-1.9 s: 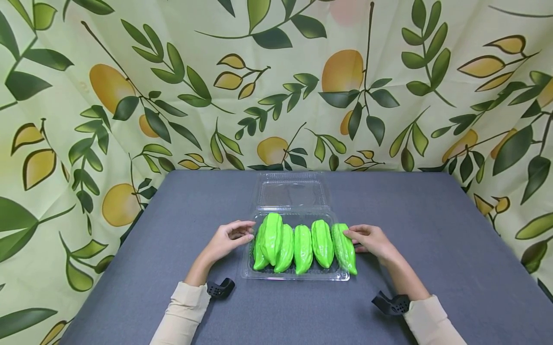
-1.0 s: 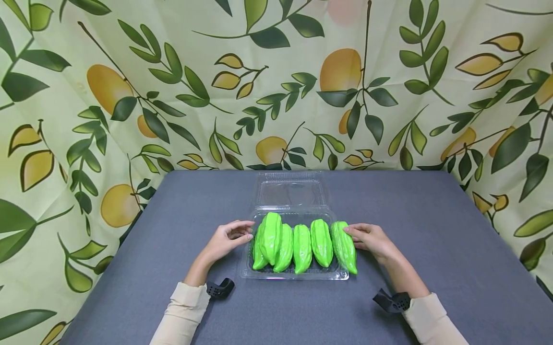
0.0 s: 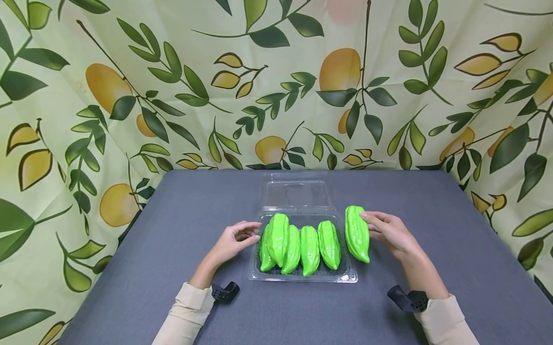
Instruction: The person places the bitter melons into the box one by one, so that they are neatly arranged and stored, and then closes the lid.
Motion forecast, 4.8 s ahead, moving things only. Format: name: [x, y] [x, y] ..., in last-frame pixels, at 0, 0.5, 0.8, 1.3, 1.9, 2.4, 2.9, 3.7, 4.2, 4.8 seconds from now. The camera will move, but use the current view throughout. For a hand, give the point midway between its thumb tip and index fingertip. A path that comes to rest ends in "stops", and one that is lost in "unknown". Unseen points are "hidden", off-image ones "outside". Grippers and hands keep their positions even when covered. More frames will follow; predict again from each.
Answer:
green bitter melon: [357, 233] [347, 236] [339, 238] [329, 239] [322, 239] [320, 239] [321, 236] stops
right hand: [366, 214] [356, 217] [348, 218] [337, 219] [329, 221] [327, 221] [331, 219] [349, 207] [346, 202] [343, 199]

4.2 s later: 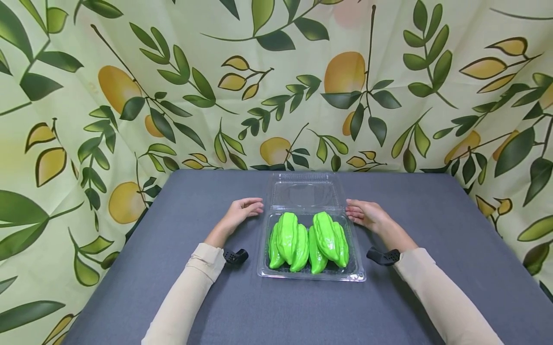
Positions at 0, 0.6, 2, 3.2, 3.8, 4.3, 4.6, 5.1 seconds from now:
clear plastic clamshell box: [308, 231] [308, 231] [309, 229] [310, 216] [311, 215] stops
left hand: [263, 204] [269, 199] [270, 196] [270, 182] [270, 174] [269, 166] stops
right hand: [350, 203] [346, 200] [350, 200] [353, 196] [355, 183] [358, 172] stops

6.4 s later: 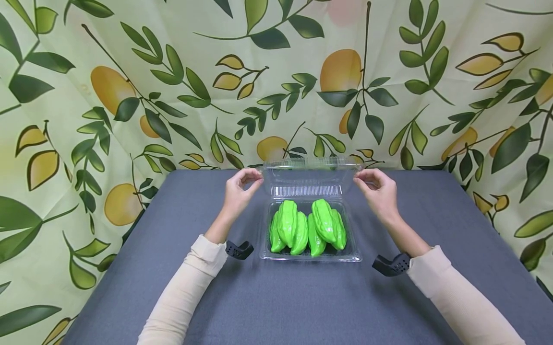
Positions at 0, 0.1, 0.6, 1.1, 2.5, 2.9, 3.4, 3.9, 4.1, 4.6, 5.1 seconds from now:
left hand: [263, 178] [263, 180] [262, 186] [263, 190] [263, 200] [264, 205] [264, 209] [264, 215] [264, 218] [266, 224] [266, 228]
right hand: [361, 178] [361, 179] [363, 186] [365, 189] [371, 195] [372, 202] [373, 209] [371, 215] [370, 218] [369, 223] [368, 230]

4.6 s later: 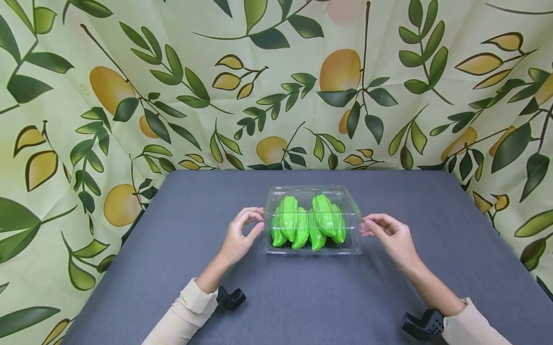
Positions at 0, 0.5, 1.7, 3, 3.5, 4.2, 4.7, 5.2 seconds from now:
left hand: [265, 224] [266, 228] [267, 237] [266, 237] [268, 241] [271, 253] stops
right hand: [369, 223] [368, 230] [365, 241] [364, 246] [363, 244] [358, 252] stops

